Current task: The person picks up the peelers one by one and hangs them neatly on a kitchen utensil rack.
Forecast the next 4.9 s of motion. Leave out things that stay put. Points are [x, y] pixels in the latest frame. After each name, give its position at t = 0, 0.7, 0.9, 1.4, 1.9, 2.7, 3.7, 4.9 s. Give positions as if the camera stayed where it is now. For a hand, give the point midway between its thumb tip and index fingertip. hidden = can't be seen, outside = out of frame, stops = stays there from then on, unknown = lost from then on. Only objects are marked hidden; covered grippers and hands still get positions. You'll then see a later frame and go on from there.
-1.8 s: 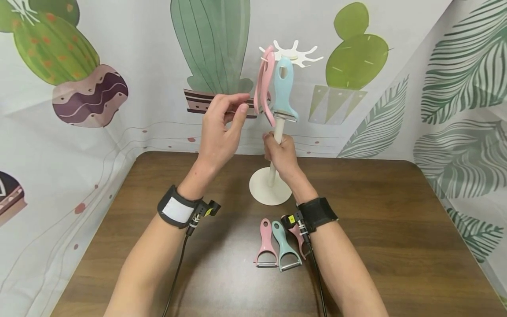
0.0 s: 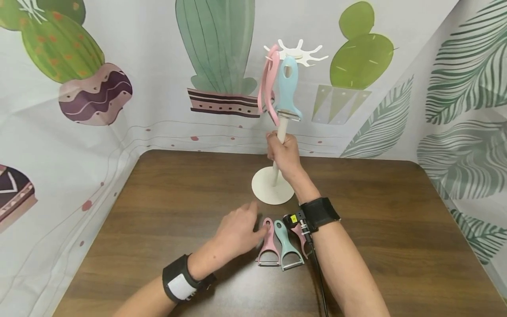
pink peeler: [269, 243] [273, 240] [274, 241] [273, 238] [271, 238] [268, 235] [250, 204] [236, 148]
left hand: [259, 217] [267, 231] [267, 232] [265, 236] [263, 235] [262, 232] [247, 198] [231, 142]

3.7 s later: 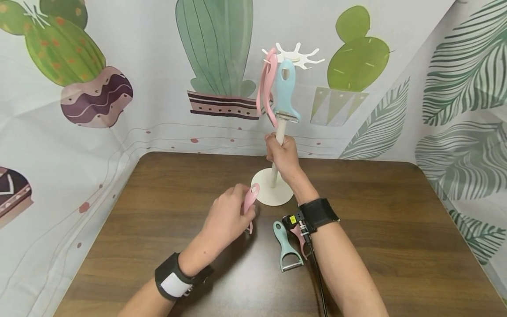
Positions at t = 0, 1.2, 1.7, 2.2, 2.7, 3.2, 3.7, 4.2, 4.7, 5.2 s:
pink peeler: [250, 205] [235, 149] [236, 132] [239, 116] [244, 100] [251, 83] [256, 70] [263, 66] [264, 70] [263, 75]
left hand: [246, 199] [231, 144] [232, 128] [236, 113] [240, 99] [247, 81] [252, 68] [259, 63] [262, 65] [262, 69]

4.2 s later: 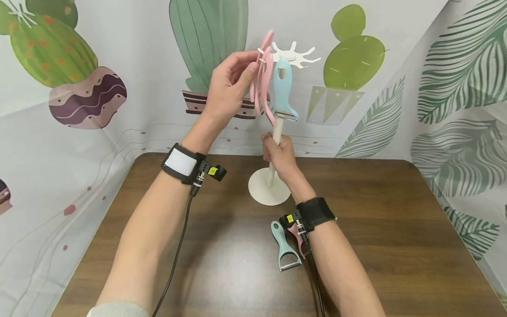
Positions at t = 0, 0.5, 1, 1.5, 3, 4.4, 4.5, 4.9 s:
left hand: [255, 62] [257, 64] [257, 68] [256, 71] [272, 122] [292, 123] [296, 116] [291, 103]

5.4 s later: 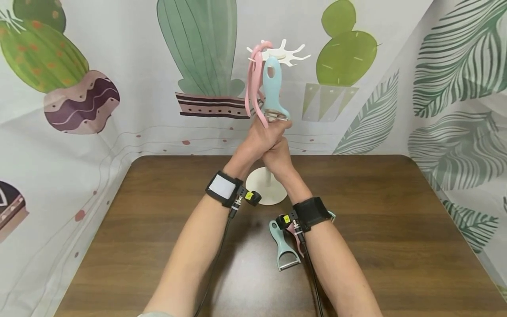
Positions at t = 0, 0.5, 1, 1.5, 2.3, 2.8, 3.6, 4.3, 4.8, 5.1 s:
right hand: [253, 146] [253, 148] [254, 148] [268, 151] [297, 176] [302, 194] [305, 208] [305, 209] [308, 206] [309, 204]

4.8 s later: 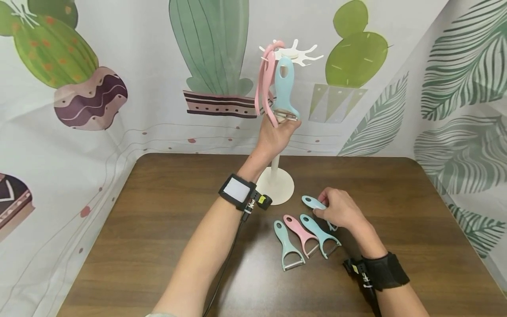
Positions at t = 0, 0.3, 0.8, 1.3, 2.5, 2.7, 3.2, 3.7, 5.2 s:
light blue peeler: [320, 209] [320, 206] [317, 197] [315, 182] [317, 133] [316, 125] [316, 108] [314, 91] [302, 91]
left hand: [291, 120] [291, 120] [292, 120] [291, 120] [291, 120] [292, 116] [293, 112] [293, 111] [294, 108]
right hand: [313, 207] [314, 204] [311, 194] [309, 179] [315, 131] [313, 122] [313, 108] [311, 92] [306, 109]

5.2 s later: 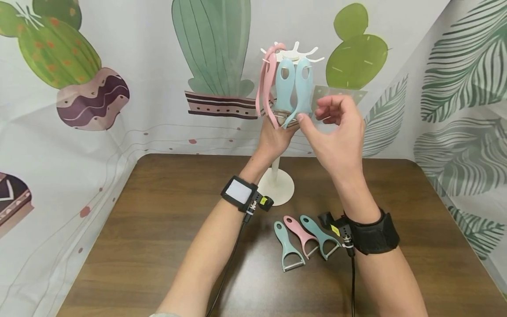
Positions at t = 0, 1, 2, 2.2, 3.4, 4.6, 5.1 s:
teal blue peeler: [318, 235] [318, 235] [318, 235] [318, 235] [318, 232] [320, 223] [322, 215]
right hand: [306, 110] [312, 155] [313, 195] [313, 200] [313, 228] [315, 220] [316, 211]

